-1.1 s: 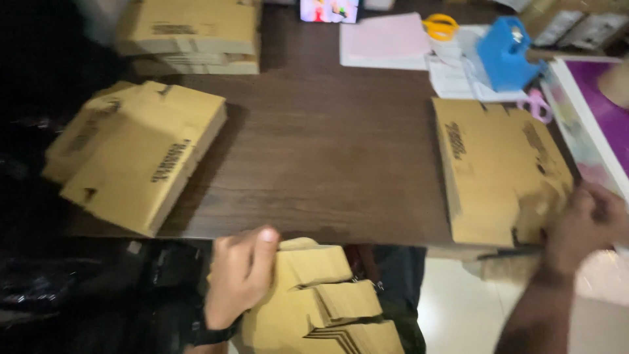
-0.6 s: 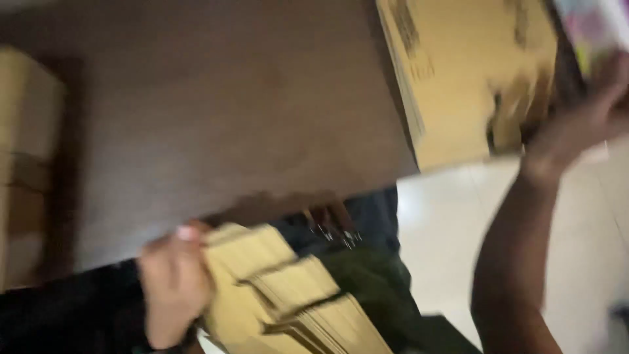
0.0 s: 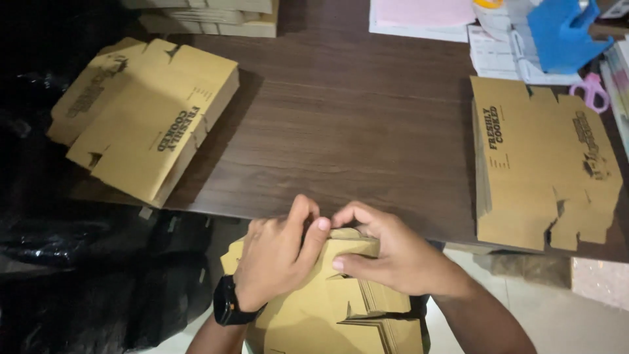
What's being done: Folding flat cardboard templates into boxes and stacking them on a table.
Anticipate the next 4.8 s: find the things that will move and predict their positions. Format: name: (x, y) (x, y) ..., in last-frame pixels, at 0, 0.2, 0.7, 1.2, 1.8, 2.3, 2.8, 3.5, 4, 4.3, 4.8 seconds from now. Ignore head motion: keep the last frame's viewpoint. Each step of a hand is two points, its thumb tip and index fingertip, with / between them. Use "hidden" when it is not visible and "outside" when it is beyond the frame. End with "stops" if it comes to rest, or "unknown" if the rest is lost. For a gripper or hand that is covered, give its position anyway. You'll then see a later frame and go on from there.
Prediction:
stack of flat brown cardboard box templates: (329, 305) (329, 310) (325, 309) (318, 313) (312, 310) (314, 305) (320, 311) (332, 310) stops
left hand: (320, 219)/(310, 219) (327, 226)/(311, 220) (304, 227)/(295, 249) (270, 234)/(280, 252) (252, 242)/(268, 254) (253, 241)/(267, 253) (262, 240)/(289, 243) (274, 243)/(300, 245) (281, 245)/(302, 246) stops
right hand: (331, 263)/(327, 233) (332, 262)/(335, 241) (358, 272)/(332, 219) (348, 287)/(326, 256) (336, 289)/(312, 256) (339, 286)/(324, 254) (344, 263)/(344, 258) (360, 299)/(360, 258) (360, 293)/(359, 273) (359, 299)/(364, 269) (360, 272)/(353, 241)

